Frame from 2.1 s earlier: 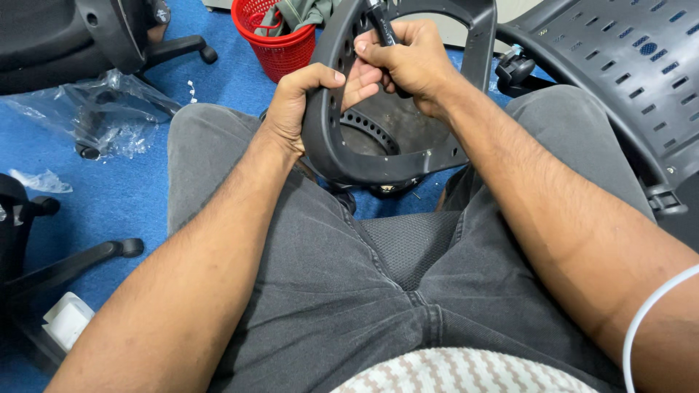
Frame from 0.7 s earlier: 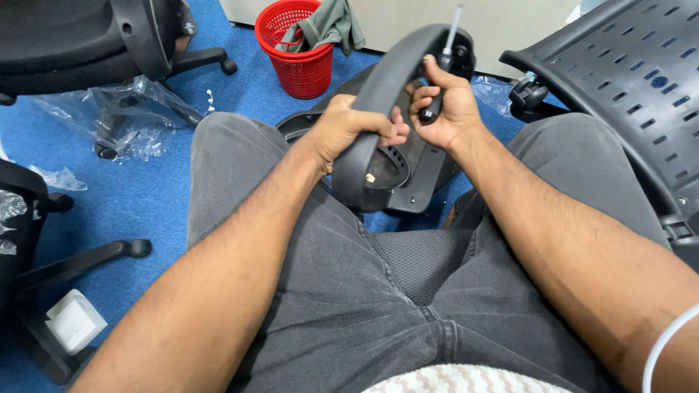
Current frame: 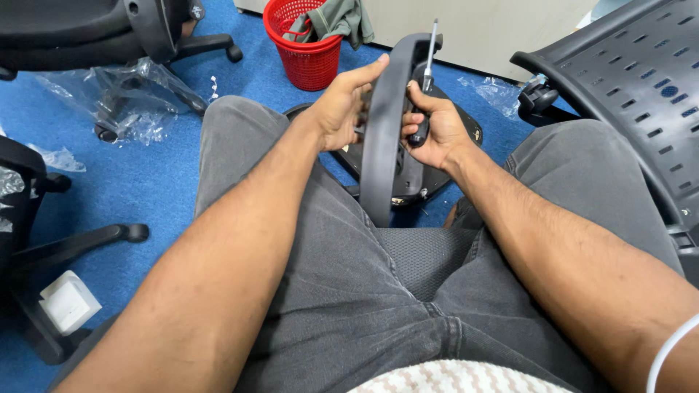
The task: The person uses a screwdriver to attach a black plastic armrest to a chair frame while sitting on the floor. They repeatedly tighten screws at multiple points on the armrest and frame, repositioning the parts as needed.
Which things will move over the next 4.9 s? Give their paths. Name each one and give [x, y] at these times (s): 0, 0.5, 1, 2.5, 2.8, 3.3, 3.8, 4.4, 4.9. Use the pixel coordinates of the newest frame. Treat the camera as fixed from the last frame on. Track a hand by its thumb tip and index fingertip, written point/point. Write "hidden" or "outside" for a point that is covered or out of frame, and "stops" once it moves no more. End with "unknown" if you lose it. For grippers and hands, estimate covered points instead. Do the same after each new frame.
black plastic loop armrest: [384, 122] [379, 123] [381, 114] [379, 128] [379, 129] [375, 125] [368, 126] [368, 128] [344, 121]
black-handled screwdriver: [426, 85] [417, 74] [424, 69] [411, 32] [407, 33] [407, 38] [410, 51] [418, 56] [415, 79]
left hand: [380, 61]/[402, 94] [409, 34]/[400, 59] [410, 36]/[385, 35] [362, 66]/[370, 44] [364, 68]/[372, 45] [369, 75]/[380, 52] [368, 81]/[378, 57] [368, 81]/[376, 61] [338, 69]/[341, 56]
right hand: [415, 82]/[407, 90] [408, 79]/[403, 87] [410, 83]/[404, 91] [382, 68]/[384, 74] [381, 69]/[382, 77] [382, 77]/[389, 90] [380, 85]/[383, 89] [388, 83]/[383, 86] [434, 82]/[436, 69]

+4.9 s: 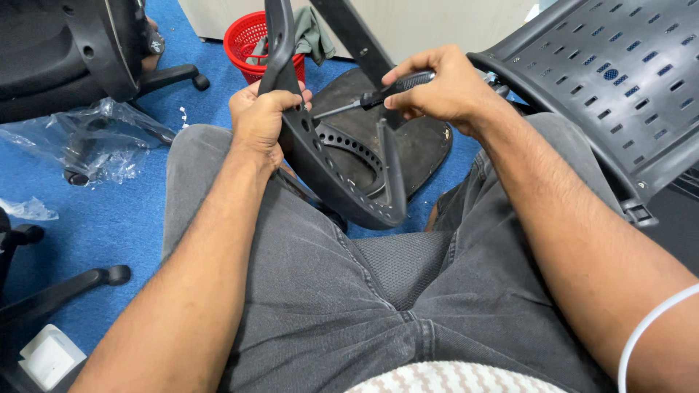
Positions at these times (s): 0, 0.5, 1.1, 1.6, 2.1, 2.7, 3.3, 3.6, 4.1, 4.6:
black-handled screwdriver: [371, 99] [384, 74] [384, 72] [385, 74] [380, 75] [381, 82] [385, 94] [384, 98] [385, 82] [390, 94]
left hand: [295, 98]/[297, 86] [307, 106]/[308, 99] [309, 107]/[310, 99] [310, 108]/[312, 100] [312, 112]/[315, 103] [312, 115]/[316, 105] [310, 117]/[314, 108] [304, 113]/[308, 104] [314, 116]/[316, 108] [316, 119]/[320, 109]
right hand: [389, 101]/[390, 88] [407, 40]/[429, 25] [408, 36]/[429, 24] [404, 41]/[423, 30] [412, 33]/[416, 30] [410, 50]/[416, 45] [409, 62]/[409, 62] [419, 67]/[416, 75] [411, 52]/[419, 53] [412, 61]/[421, 72]

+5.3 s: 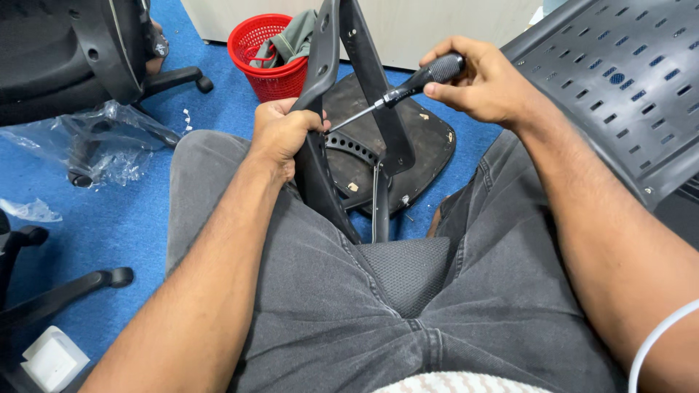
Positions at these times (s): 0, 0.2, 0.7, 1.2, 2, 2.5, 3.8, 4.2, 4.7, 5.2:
black plastic loop armrest: [313, 156] [307, 155] [306, 153] [308, 152] [305, 152] [305, 153] [301, 156] [320, 106] [314, 93] [315, 99]
black-handled screwdriver: [393, 96] [388, 109] [387, 105] [387, 110] [379, 121] [380, 118] [378, 124] [373, 141] [366, 138] [367, 140]
left hand: [321, 123]/[323, 115] [315, 124]/[317, 115] [310, 123]/[314, 109] [314, 126]/[318, 115] [314, 127]/[316, 119] [313, 123]/[313, 114] [311, 127]/[314, 114] [310, 130]/[312, 114] [303, 125]/[306, 116] [305, 131]/[306, 125]
right hand: [424, 78]/[431, 81] [427, 78]/[447, 105] [412, 80]/[427, 86] [412, 90]/[418, 101] [398, 117]/[399, 116] [401, 114]/[407, 104] [398, 123]/[407, 131] [387, 130]/[395, 155] [378, 137]/[388, 148] [377, 132]/[393, 155]

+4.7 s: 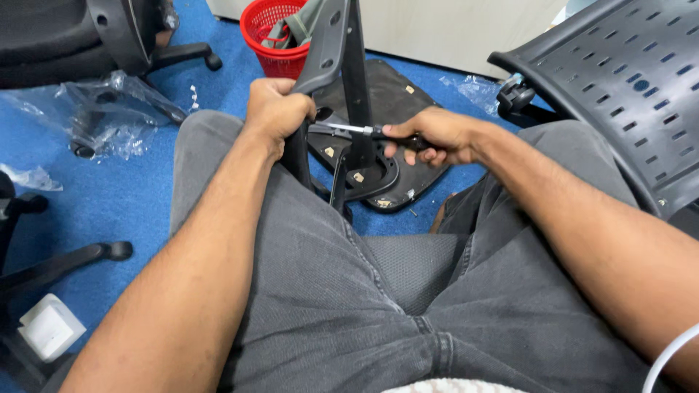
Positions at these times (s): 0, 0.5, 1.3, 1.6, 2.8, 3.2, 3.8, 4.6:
black plastic loop armrest: [324, 79] [326, 85] [345, 103] [350, 109] [344, 161] [358, 154] [402, 154] [403, 144]
black-handled screwdriver: [375, 131] [376, 133] [411, 135] [413, 98] [362, 161] [374, 148] [463, 126] [657, 174]
left hand: [311, 112]/[314, 102] [312, 118]/[314, 111] [331, 125]/[332, 117] [338, 128]/[326, 116] [319, 83]/[360, 115] [353, 76]/[344, 111] [434, 96]/[408, 102] [426, 103]/[417, 95]
right hand: [387, 130]/[396, 142] [387, 126]/[401, 150] [422, 127]/[428, 145] [414, 81]/[409, 110] [335, 190]/[344, 189] [347, 159]/[357, 171] [455, 143]/[461, 148] [636, 135]/[644, 153]

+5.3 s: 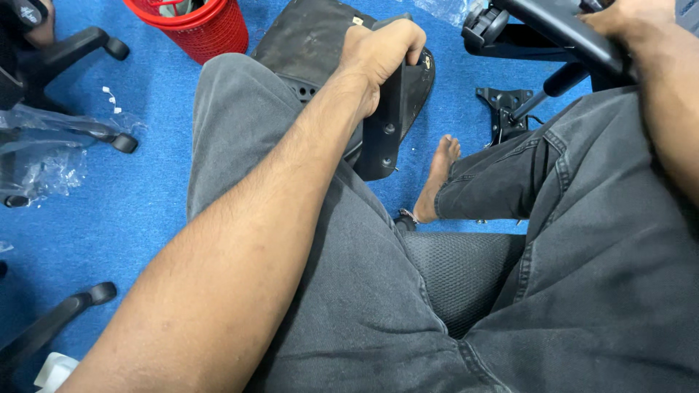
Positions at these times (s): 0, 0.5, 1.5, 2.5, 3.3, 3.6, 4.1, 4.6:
black plastic loop armrest: [389, 104] [387, 102] [383, 106] [381, 104] [386, 104] [379, 97] [350, 109] [330, 127]
black-handled screwdriver: [592, 5] [596, 6] outside [595, 0] [595, 4] [642, 26] [565, 22] [401, 33]
left hand: [413, 55]/[406, 59] [413, 58]/[402, 61] [410, 61]/[398, 62] [408, 64]/[397, 63] [408, 66]/[400, 65] [394, 47]/[386, 53] [368, 47]/[325, 33] [299, 13]/[288, 59]
right hand: [572, 21]/[598, 24] [570, 22]/[596, 13] [596, 12]/[604, 25] [578, 22]/[590, 23] [582, 13]/[593, 18] outside/[622, 1] outside [375, 47]/[379, 67]

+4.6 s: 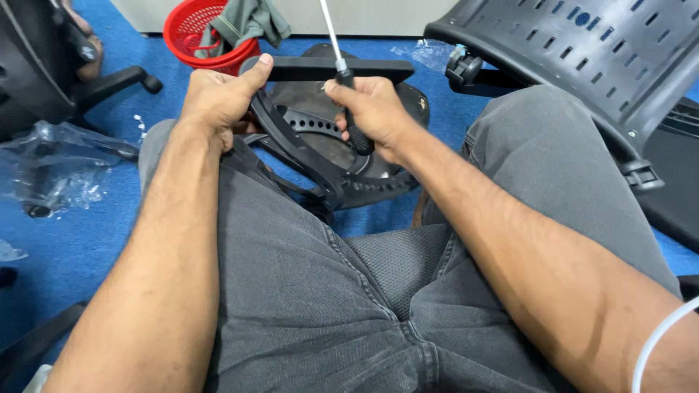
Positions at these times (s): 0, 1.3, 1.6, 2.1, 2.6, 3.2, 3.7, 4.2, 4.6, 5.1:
black plastic loop armrest: [295, 147] [301, 173] [289, 168] [289, 169] [283, 164] [289, 158] [283, 132] [284, 137] [279, 141] [257, 155]
black-handled screwdriver: [344, 74] [304, 106] [312, 109] [322, 111] [333, 120] [336, 123] [357, 103] [315, 120] [325, 111] [300, 114]
left hand: [267, 58]/[261, 93] [301, 97]/[284, 131] [310, 107]/[272, 122] [301, 115]/[275, 111] [287, 116]/[275, 110] [285, 110]/[270, 103] [269, 82]/[244, 82] [274, 97]/[255, 91] [269, 98]/[253, 94] [235, 100]/[213, 98]
right hand: [323, 84]/[329, 100] [284, 116]/[283, 131] [289, 116]/[285, 132] [292, 116]/[296, 130] [294, 112]/[303, 126] [305, 123]/[311, 134] [355, 119]/[354, 119] [322, 133]/[331, 121] [335, 123]/[339, 103] [308, 124]/[308, 109]

